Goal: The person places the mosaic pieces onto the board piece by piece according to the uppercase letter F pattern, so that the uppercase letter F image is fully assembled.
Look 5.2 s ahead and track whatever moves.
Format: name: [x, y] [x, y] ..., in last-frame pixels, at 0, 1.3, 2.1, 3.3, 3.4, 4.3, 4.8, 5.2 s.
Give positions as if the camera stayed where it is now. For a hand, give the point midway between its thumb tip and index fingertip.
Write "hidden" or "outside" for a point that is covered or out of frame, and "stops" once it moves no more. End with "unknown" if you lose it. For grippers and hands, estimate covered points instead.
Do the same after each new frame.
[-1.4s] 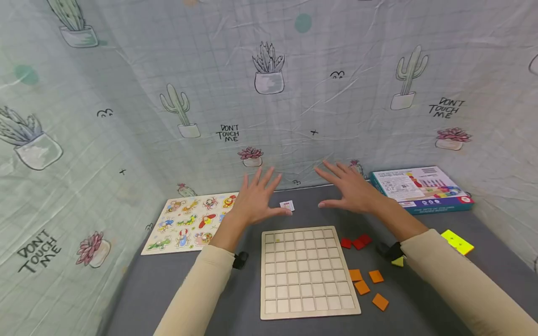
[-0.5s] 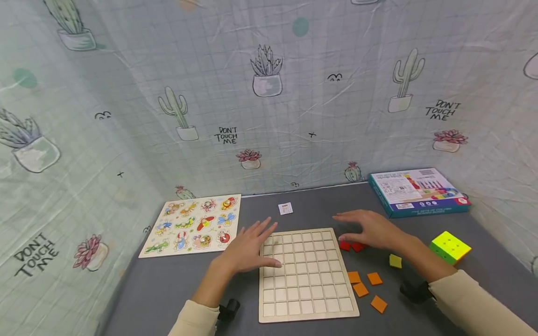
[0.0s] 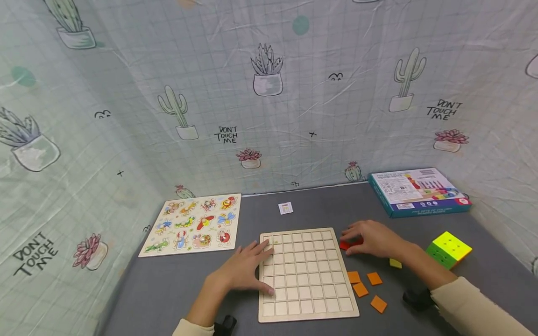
red square mosaic tile: [344, 245] [342, 244] [313, 234] [287, 247] stops
left hand: [273, 271] [267, 281] [268, 282] unknown
right hand: [342, 246] [343, 246] [313, 235] [285, 249] [285, 249] [286, 250] [286, 249] [302, 227]

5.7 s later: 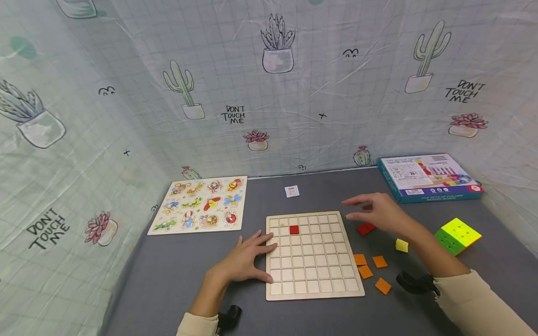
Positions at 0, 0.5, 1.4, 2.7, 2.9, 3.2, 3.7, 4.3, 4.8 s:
red square mosaic tile: [363, 231] [363, 231] [362, 230] [307, 225] [304, 228] stops
right hand: [344, 211] [360, 229] [361, 232] [306, 226] [303, 228] stops

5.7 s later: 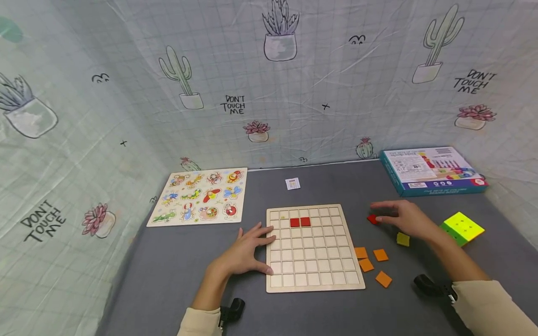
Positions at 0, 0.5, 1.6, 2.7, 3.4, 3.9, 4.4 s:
red square mosaic tile: [372, 219] [372, 219] [351, 218] [315, 220] stops
right hand: [372, 214] [372, 220] [349, 219] [313, 222] stops

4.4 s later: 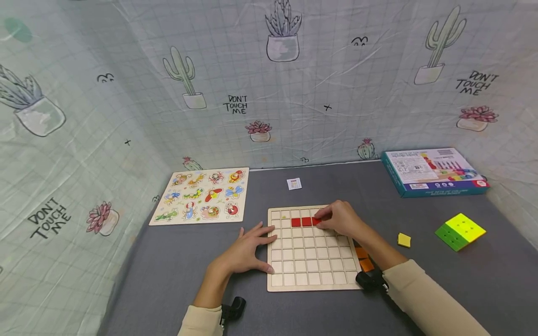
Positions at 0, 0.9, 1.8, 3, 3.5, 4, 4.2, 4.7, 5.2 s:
orange square mosaic tile: [361, 253] [361, 253] [363, 254] [324, 227] [301, 227] [296, 228] stops
right hand: [315, 222] [354, 237] [358, 257] [323, 228] [300, 229] [294, 230] stops

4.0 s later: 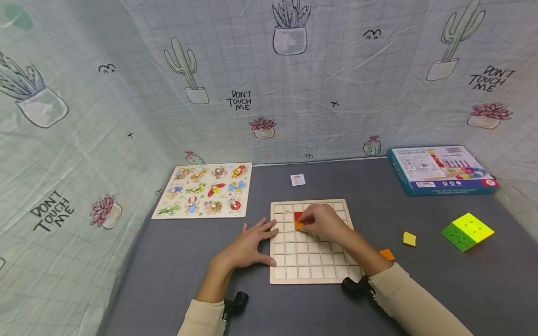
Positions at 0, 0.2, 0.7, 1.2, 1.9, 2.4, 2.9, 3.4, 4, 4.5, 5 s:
orange square mosaic tile: [387, 254] [387, 254] [387, 254] [387, 254] [387, 254] [387, 254] [387, 254] [386, 254] [386, 241] [369, 221] [334, 234]
right hand: [297, 227] [297, 227] [298, 228] [299, 228] [310, 228] [360, 234] [381, 254] [381, 258] [381, 242] [369, 224] [335, 236]

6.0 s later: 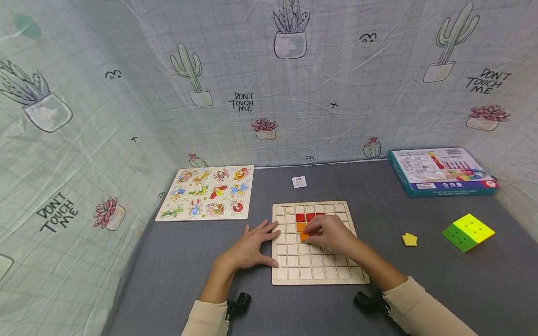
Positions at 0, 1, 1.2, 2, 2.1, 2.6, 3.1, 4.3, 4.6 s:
orange square mosaic tile: [372, 265] [372, 265] [372, 265] [372, 265] [372, 265] [373, 265] [374, 254] [307, 246] [304, 247]
right hand: [303, 239] [301, 240] [303, 239] [363, 250] [366, 257] [370, 268] [371, 257] [305, 249] [303, 250]

